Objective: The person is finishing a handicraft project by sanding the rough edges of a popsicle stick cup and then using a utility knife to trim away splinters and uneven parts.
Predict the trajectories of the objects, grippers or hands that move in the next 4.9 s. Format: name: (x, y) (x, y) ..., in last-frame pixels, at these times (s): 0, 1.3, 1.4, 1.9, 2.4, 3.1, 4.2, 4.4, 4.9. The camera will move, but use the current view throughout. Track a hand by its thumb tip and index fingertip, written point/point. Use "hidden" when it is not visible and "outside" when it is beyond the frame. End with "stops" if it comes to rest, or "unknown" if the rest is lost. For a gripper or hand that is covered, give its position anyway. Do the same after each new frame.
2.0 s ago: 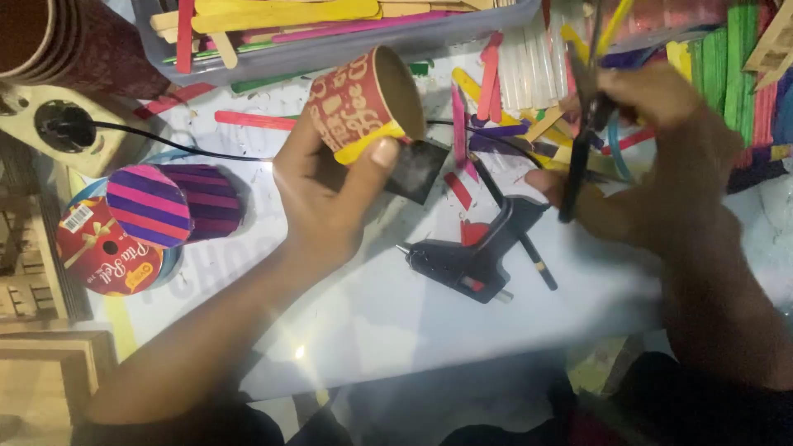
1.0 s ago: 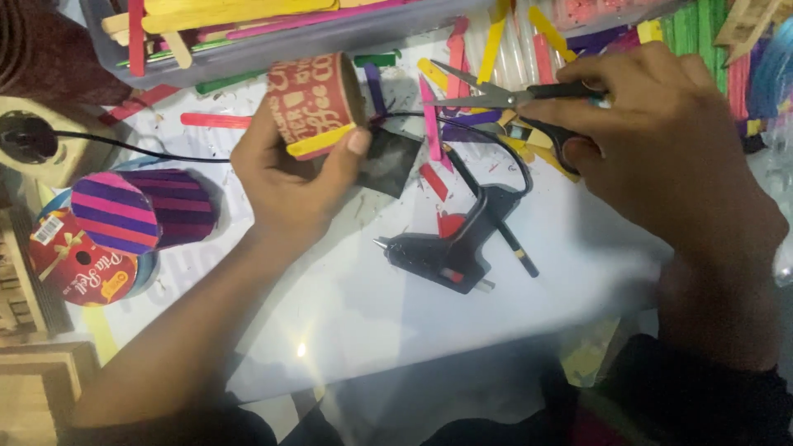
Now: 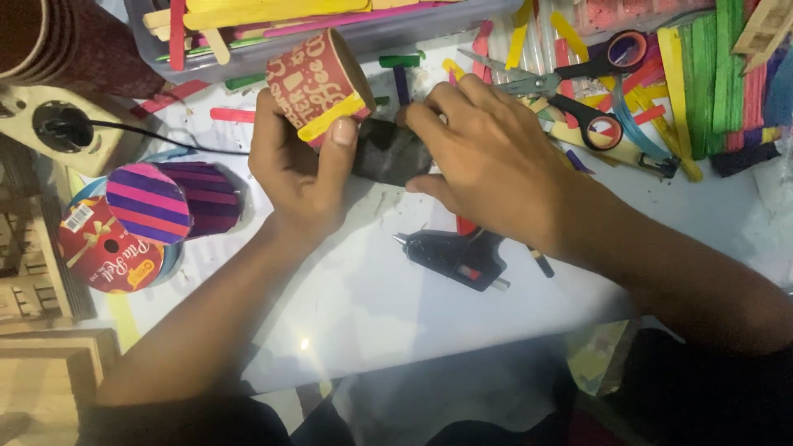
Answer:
small red printed paper cup with yellow stick: (318, 84) (403, 140) (400, 130) (396, 109) (394, 109) (379, 98) (394, 101) (368, 118) (385, 141)
green and black sandpaper piece: (390, 154) (458, 55) (492, 52) (420, 152) (415, 162) (438, 67) (414, 148) (413, 137) (417, 144)
left hand: (340, 125)/(323, 103) (370, 150)/(394, 142) (369, 143)/(394, 135) (373, 146)/(410, 109) (380, 159)/(399, 151) (404, 147)/(392, 120) (381, 156)/(398, 123) (367, 157)/(398, 128) (361, 158)/(401, 122)
right hand: (412, 186)/(415, 122) (477, 109)/(475, 85) (510, 138)/(498, 86) (416, 155)/(421, 166) (425, 169)/(409, 165) (437, 148)/(428, 94) (398, 174)/(394, 173) (401, 174)/(400, 167) (394, 170)/(390, 175)

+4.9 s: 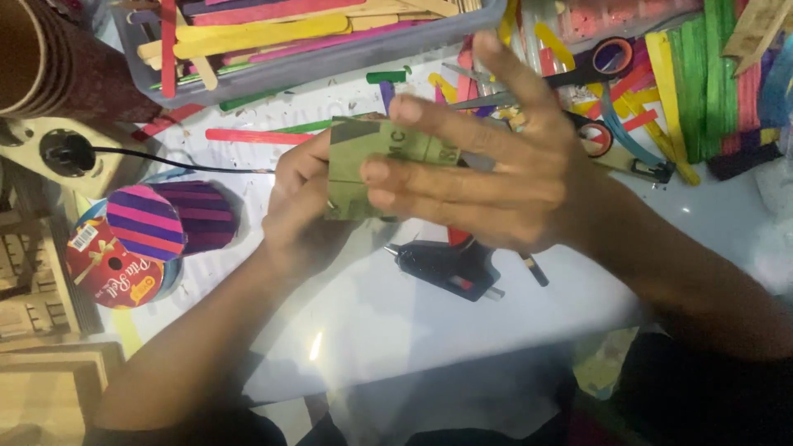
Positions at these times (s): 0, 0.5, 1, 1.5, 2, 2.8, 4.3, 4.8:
small red printed paper cup with yellow stick: (365, 161) (384, 182) (394, 197) (383, 140) (408, 136) (414, 133) (384, 191) (441, 133)
green and black sandpaper piece: (387, 167) (401, 138) (412, 142) (463, 31) (407, 82) (407, 74) (369, 138) (423, 66)
left hand: (341, 179)/(383, 141) (345, 186)/(386, 155) (360, 191)/(385, 177) (388, 176)/(385, 151) (392, 177)/(408, 155) (391, 164)/(405, 167) (408, 313)/(356, 356) (233, 310)/(173, 334)
right hand: (379, 187)/(372, 193) (410, 165)/(395, 158) (388, 174)/(387, 181) (529, 60)/(503, 34) (419, 175)/(419, 92) (435, 159)/(420, 90) (398, 214)/(372, 147) (459, 154)/(438, 77)

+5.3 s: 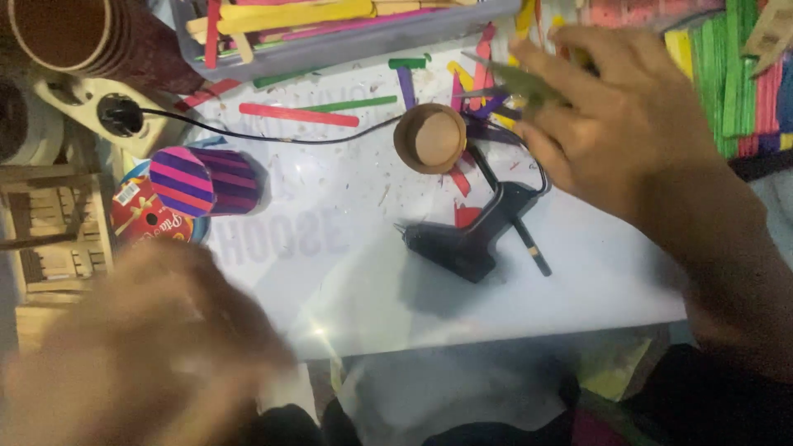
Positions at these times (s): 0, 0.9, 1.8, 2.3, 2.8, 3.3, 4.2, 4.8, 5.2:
green and black sandpaper piece: (523, 84) (503, 122) stops
pink and purple popsicle stick cup: (203, 181) (204, 176) (510, 117) (482, 128) (291, 65) (266, 76) (313, 101) (354, 128) (394, 139)
cream utility knife: (645, 157) (645, 157) (645, 157) (645, 157) (645, 157) (645, 157) (582, 140) (786, 114) (629, 84)
black hot glue gun: (461, 243) (461, 243) (461, 243) (461, 243) (461, 243) (452, 245) (399, 251) stops
left hand: (158, 228)/(94, 202) (226, 202)/(167, 152) (471, 171)/(454, 120) (452, 172)/(480, 85) (272, 93)/outside (194, 103)/(283, 34) (306, 122)/(218, 69) (318, 157)/(367, 11) (349, 137)/(415, 45)
right hand: (515, 126)/(529, 106) (599, 112)/(566, 99) (450, 199)/(563, 84) (431, 217)/(504, 142) (575, 99)/(583, 85) (487, 239)/(450, 214) (588, 162)/(589, 119) (737, 139)/(735, 112) (584, 124)/(592, 143)

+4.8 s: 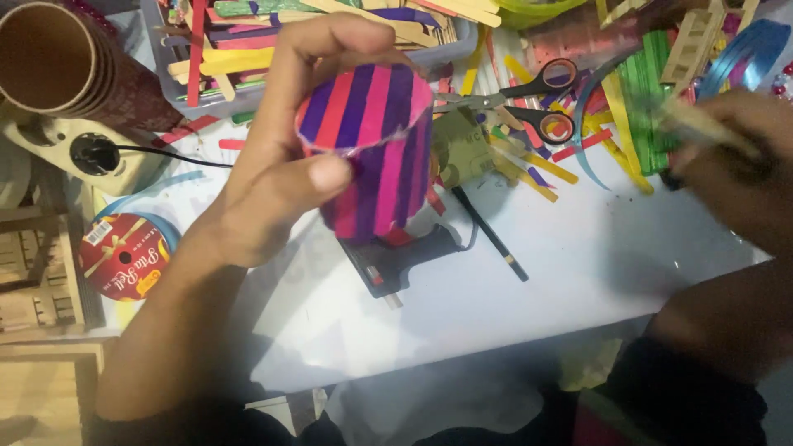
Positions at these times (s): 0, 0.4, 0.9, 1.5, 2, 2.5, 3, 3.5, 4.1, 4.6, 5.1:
pink and purple popsicle stick cup: (368, 146) (401, 155) (426, 177) (418, 160) (426, 145) (432, 150) (447, 152) (439, 145) (438, 163) (453, 176) (444, 175)
cream utility knife: (706, 126) (589, 103) (544, 151) (541, 155) (548, 162) (546, 179) (548, 178) (551, 166) (536, 179) (527, 179) (546, 168)
left hand: (343, 170)/(373, 50) (373, 151)/(410, 78) (431, 186)/(444, 69) (451, 203)/(425, 98) (452, 216)/(385, 80) (456, 236)/(408, 74) (435, 242)/(412, 94) (434, 220)/(399, 79) (444, 255)/(402, 98) (466, 256)/(424, 117) (458, 248)/(412, 115)
right hand: (672, 150)/(668, 128) (550, 141)/(557, 158) (478, 214)/(484, 160) (523, 206)/(502, 140) (503, 178)/(501, 185) (495, 206)/(490, 218) (490, 218)/(491, 221) (524, 232)/(496, 208) (492, 224)/(480, 225) (481, 239)/(478, 227) (524, 236)/(483, 223)

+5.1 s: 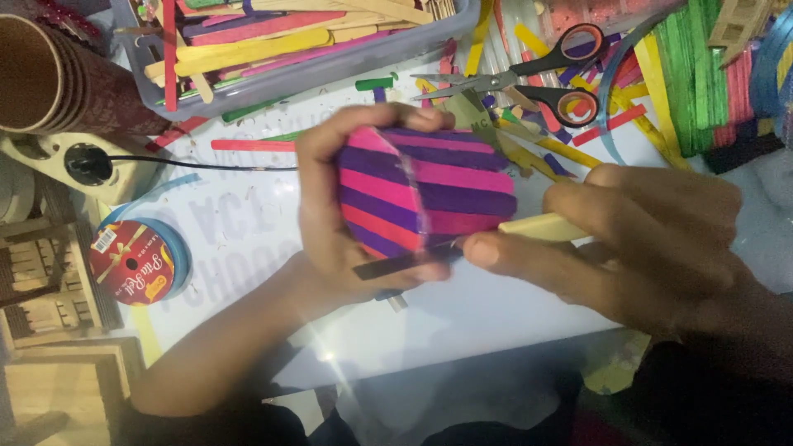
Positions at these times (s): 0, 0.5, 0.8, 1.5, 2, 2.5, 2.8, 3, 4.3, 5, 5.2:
pink and purple popsicle stick cup: (425, 190) (422, 191) (416, 193) (423, 198) (409, 187) (425, 183) (424, 175) (425, 177) (427, 183) (417, 218) (425, 207)
cream utility knife: (511, 232) (511, 230) (502, 236) (499, 241) (514, 239) (510, 240) (509, 225) (509, 226) (504, 231) (545, 167) (517, 180)
left hand: (444, 273)/(384, 120) (429, 279)/(379, 122) (434, 269)/(378, 130) (449, 266)/(396, 139) (425, 280)/(359, 98) (419, 292)/(383, 101) (415, 267)/(383, 101) (420, 269)/(387, 105) (437, 270)/(384, 113) (424, 227)/(426, 105) (344, 126)/(442, 156)
right hand: (528, 251)/(475, 241) (483, 240)/(476, 242) (484, 236)/(467, 249) (481, 253)/(470, 254) (505, 233)/(482, 253) (497, 250)/(480, 248) (495, 222)/(475, 232) (496, 248)/(474, 231) (486, 229)/(471, 241) (504, 228)/(516, 125) (478, 220)/(497, 199)

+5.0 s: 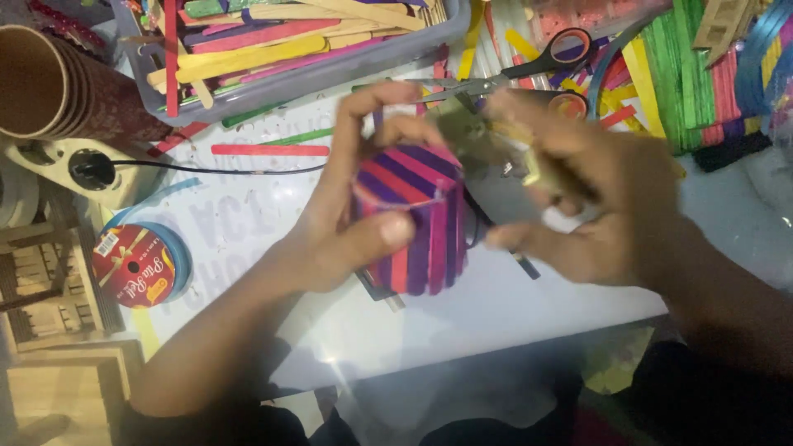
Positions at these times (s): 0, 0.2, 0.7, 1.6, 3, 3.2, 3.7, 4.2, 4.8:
pink and purple popsicle stick cup: (411, 217) (420, 207) (430, 236) (385, 179) (395, 202) (378, 201) (387, 200) (380, 204) (376, 205)
cream utility knife: (535, 167) (510, 181) (485, 186) (536, 207) (509, 246) (523, 240) (507, 238) (518, 248) (525, 242)
left hand: (417, 224)/(419, 108) (339, 128)/(436, 157) (337, 150)/(452, 143) (458, 246)/(416, 222) (457, 258)/(428, 249) (442, 262)/(392, 246) (449, 250)/(411, 239) (448, 273)/(420, 227) (445, 270)/(396, 217)
right hand: (498, 227)/(507, 126) (472, 219)/(490, 200) (455, 287)/(457, 169) (518, 184)/(509, 212) (490, 248)/(480, 201) (502, 242)/(494, 196) (487, 237)/(482, 191) (499, 250)/(489, 198) (505, 235)/(504, 196)

